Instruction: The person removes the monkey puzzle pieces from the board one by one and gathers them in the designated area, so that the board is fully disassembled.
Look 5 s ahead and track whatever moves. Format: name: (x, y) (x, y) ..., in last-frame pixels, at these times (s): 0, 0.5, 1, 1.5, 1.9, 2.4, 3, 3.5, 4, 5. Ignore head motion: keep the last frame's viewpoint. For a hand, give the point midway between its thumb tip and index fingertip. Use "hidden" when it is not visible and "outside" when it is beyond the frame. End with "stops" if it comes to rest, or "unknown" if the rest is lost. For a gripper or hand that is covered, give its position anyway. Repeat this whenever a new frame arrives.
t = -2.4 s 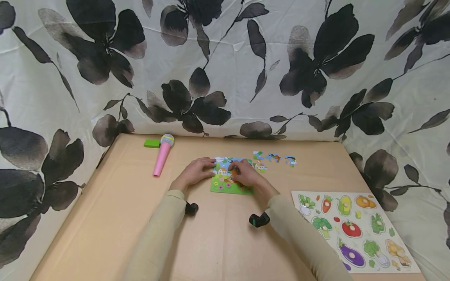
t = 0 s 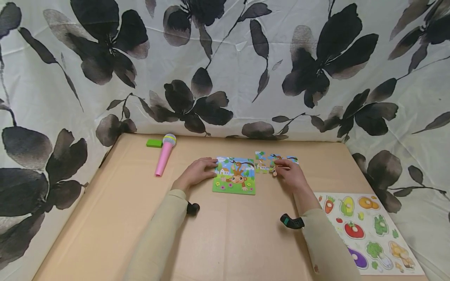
right hand: (274, 166) (279, 170) (277, 170) (278, 171) (278, 171) (279, 172) (277, 168) (251, 168) (245, 172) (241, 176)

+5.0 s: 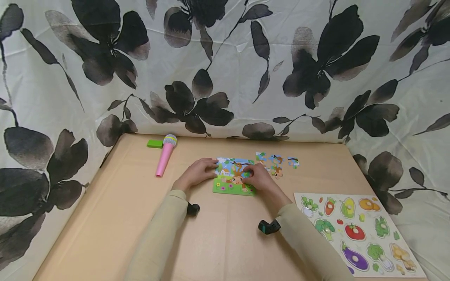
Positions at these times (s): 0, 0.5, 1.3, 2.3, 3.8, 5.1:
blue and green puzzle piece: (246, 175) (246, 174) (245, 174) (279, 168) (294, 174) (296, 174)
right hand: (241, 177) (241, 176) (239, 177) (274, 167) (297, 174) (258, 170)

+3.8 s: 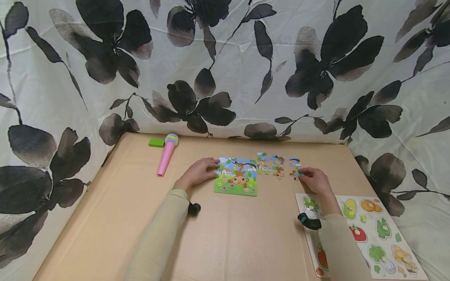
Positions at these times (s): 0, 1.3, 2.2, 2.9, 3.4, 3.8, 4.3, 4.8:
green flower corner puzzle piece: (223, 185) (223, 185) (223, 185) (222, 185) (223, 184) (223, 183) (223, 181) (228, 175)
right hand: (299, 174) (260, 170) (226, 177) (221, 184) (220, 185) (221, 186) (220, 186) (228, 175)

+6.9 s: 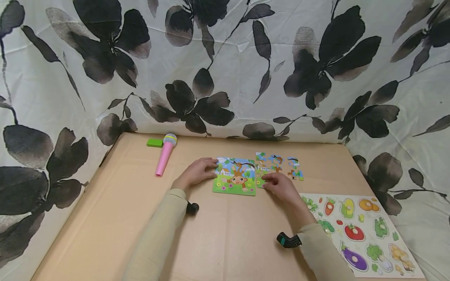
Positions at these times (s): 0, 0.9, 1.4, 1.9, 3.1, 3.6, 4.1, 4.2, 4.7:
right hand: (262, 183) (262, 184) (260, 181) (242, 178) (232, 185) stops

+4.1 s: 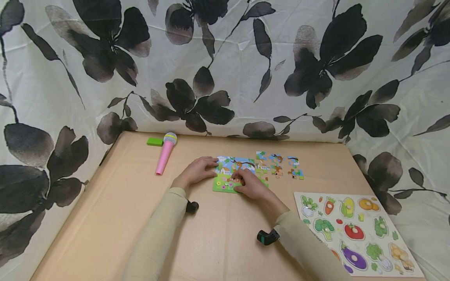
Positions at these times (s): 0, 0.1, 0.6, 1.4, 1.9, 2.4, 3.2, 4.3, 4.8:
green monkey body puzzle piece: (233, 185) (233, 185) (233, 184) (236, 183) (239, 179) (250, 175) (279, 185) stops
right hand: (232, 184) (232, 185) (231, 186) (231, 183) (234, 177) (248, 173) (278, 183) stops

